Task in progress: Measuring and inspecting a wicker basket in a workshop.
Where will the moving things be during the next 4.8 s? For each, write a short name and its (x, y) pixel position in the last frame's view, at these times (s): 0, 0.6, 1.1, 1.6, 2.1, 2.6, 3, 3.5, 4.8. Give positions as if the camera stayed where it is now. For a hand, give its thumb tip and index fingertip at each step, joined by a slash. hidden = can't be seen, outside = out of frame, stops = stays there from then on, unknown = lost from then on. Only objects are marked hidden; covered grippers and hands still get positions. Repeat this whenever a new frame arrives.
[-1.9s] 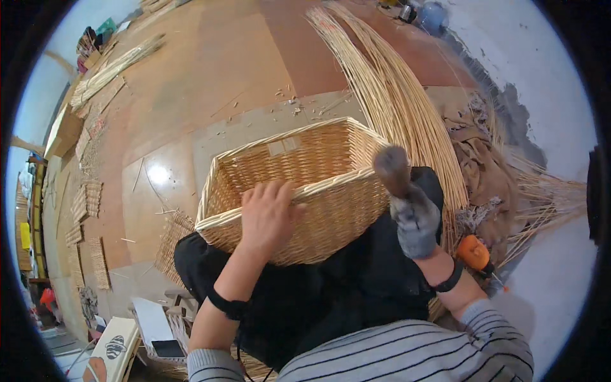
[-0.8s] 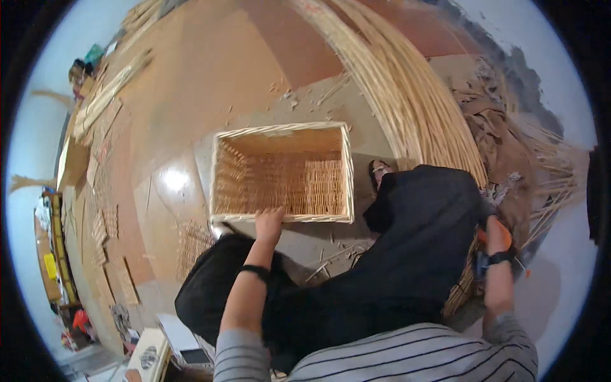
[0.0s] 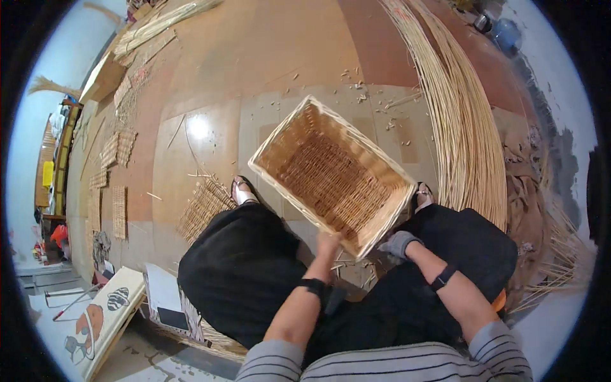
left hand: (338, 232)/(334, 230) (307, 218)/(302, 223) (310, 238)/(304, 237) (310, 239)/(305, 239) (308, 240)/(305, 239) (309, 235)/(305, 237) (305, 231)/(304, 237) (303, 230)/(304, 237) (293, 192)/(284, 200)
right hand: (379, 240)/(386, 235) (388, 229)/(399, 222) (385, 218)/(395, 222) (388, 220)/(396, 223) (389, 217)/(397, 221) (389, 217)/(398, 220) (387, 214)/(397, 218) (388, 214)/(396, 218) (373, 177)/(383, 177)

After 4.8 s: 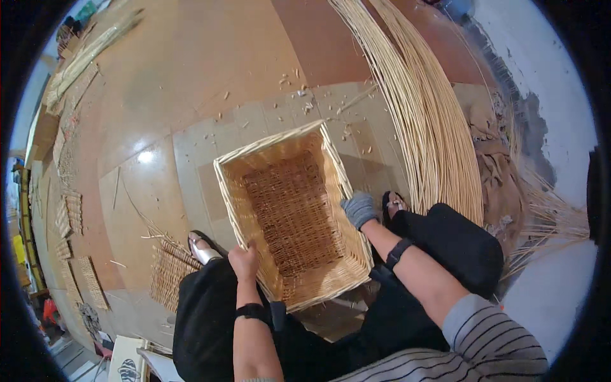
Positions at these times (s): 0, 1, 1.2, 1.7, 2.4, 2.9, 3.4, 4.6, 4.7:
rectangular wicker basket: (292, 215) (302, 228) (305, 228) (295, 218) (248, 184) (263, 196) (263, 205) (286, 228) (289, 237)
small dark cutters: hidden hidden hidden hidden (354, 207) (357, 163) (432, 257) (454, 270) (447, 293)
left hand: (256, 243)/(248, 251) (250, 216)/(243, 226) (248, 215)/(242, 224) (277, 293)/(274, 294) (215, 258)/(218, 257) (190, 260)/(192, 258) (168, 299)/(179, 291) (287, 310)/(278, 306) (292, 335)/(283, 333)
right hand: (338, 204)/(349, 200) (324, 162)/(339, 160) (320, 170)/(338, 166) (334, 231)/(348, 230) (357, 207)/(358, 208) (359, 170)/(350, 161) (425, 276)/(433, 258) (441, 290)/(456, 267) (438, 307)/(452, 290)

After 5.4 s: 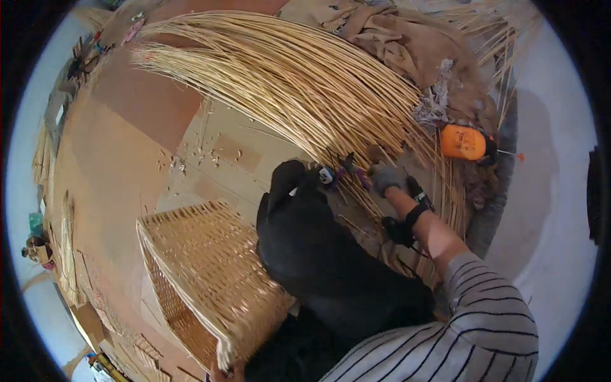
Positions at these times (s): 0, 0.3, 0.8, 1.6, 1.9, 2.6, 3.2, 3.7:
rectangular wicker basket: (212, 282) (233, 296) (217, 281) (212, 280) stops
tape measure: (327, 175) (333, 165) (394, 159) (245, 342) (234, 320) (256, 284) (248, 289) (275, 198)
left hand: (234, 362)/(225, 360) (278, 376)/(258, 371) (250, 358)/(233, 357) (211, 372)/(218, 372) (210, 353)/(216, 363) (204, 364)/(209, 368) (204, 364)/(210, 368) (174, 365)/(172, 358)
right hand: (375, 176)/(372, 174) (322, 177)/(323, 171) (389, 142)/(381, 140) (266, 344)/(240, 322) (243, 323)/(231, 294) (259, 278)/(264, 253) (272, 280)/(263, 262) (272, 199)/(282, 177)

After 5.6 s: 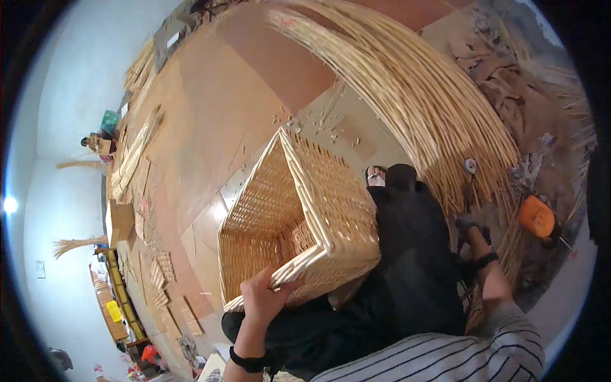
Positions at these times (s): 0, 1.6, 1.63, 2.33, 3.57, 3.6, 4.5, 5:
rectangular wicker basket: (294, 222) (293, 232) (289, 233) (297, 236) (305, 240) (307, 238) (286, 231) (293, 200)
purple-handled shears: hidden (372, 248) (372, 247) (431, 293) (446, 271) (461, 245) hidden hidden
left hand: (299, 283)/(277, 284) (303, 275)/(275, 280) (301, 276)/(273, 281) (321, 294)/(299, 299) (337, 297)/(327, 298) (335, 296)/(323, 297) (263, 289)/(237, 277) (263, 265)/(259, 259)
right hand: (464, 212)/(463, 212) (447, 188)/(446, 189) (433, 194)/(434, 196) (428, 335)/(452, 324) (456, 325)/(480, 303) (456, 309)/(476, 291) (335, 272)/(327, 231) (367, 172)/(375, 148)

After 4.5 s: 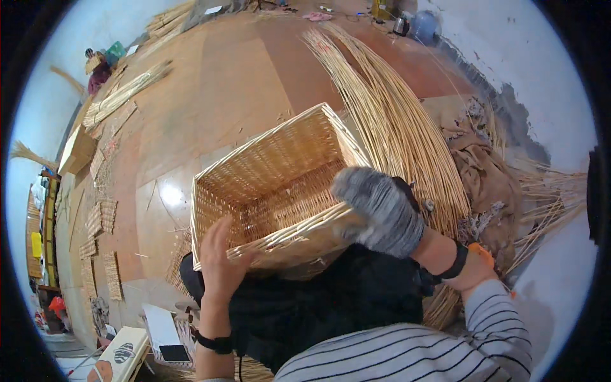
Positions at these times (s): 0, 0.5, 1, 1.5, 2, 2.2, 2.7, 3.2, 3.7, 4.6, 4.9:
rectangular wicker basket: (282, 194) (278, 180) (289, 205) (290, 206) (285, 207) (292, 214) (287, 207) (287, 209) (290, 206) (285, 208) (282, 186)
left hand: (238, 246)/(220, 221) (223, 236)/(220, 229) (274, 243)/(265, 235) (313, 245)/(305, 243) (322, 245)/(314, 236) (322, 251)/(319, 246) (306, 235)/(297, 227) (241, 237)/(238, 245) (248, 242)/(236, 248) (248, 254)/(246, 255) (217, 240)/(215, 232)
right hand: (354, 211)/(356, 176) (355, 175)/(364, 160) (344, 213)/(351, 201) (324, 241)/(329, 236) (264, 183)/(270, 170) (276, 180)/(280, 175) (280, 175)/(282, 157) (347, 196)/(360, 193) (340, 190)/(364, 180) (328, 154)/(324, 149) (359, 118)/(359, 110)

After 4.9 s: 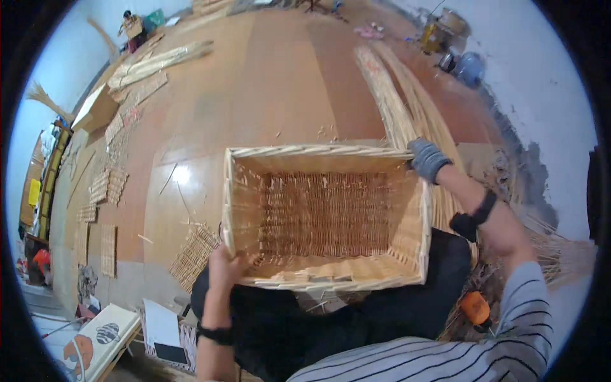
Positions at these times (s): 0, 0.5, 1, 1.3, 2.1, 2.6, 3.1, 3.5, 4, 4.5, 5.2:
rectangular wicker basket: (327, 217) (408, 278) (396, 268) (367, 198) (300, 223) (300, 220) (305, 214) stops
left hand: (242, 255)/(240, 246) (255, 305)/(261, 263) (261, 294)/(268, 261) (219, 160)/(217, 128) (269, 242)/(264, 240) (269, 233)/(266, 237) (271, 217)/(265, 221) (283, 255)/(279, 259) (287, 262)/(282, 267) (293, 266)/(287, 273) (292, 265)/(285, 270)
right hand: (411, 161)/(413, 153) (524, 211)/(528, 193) (521, 192)/(519, 180) (510, 157)/(514, 155) (345, 239)/(357, 232) (339, 218)/(346, 210) (342, 216)/(354, 211) (344, 238)/(363, 226) (354, 245)/(364, 243) (357, 248)/(367, 245) (355, 247)/(363, 248)

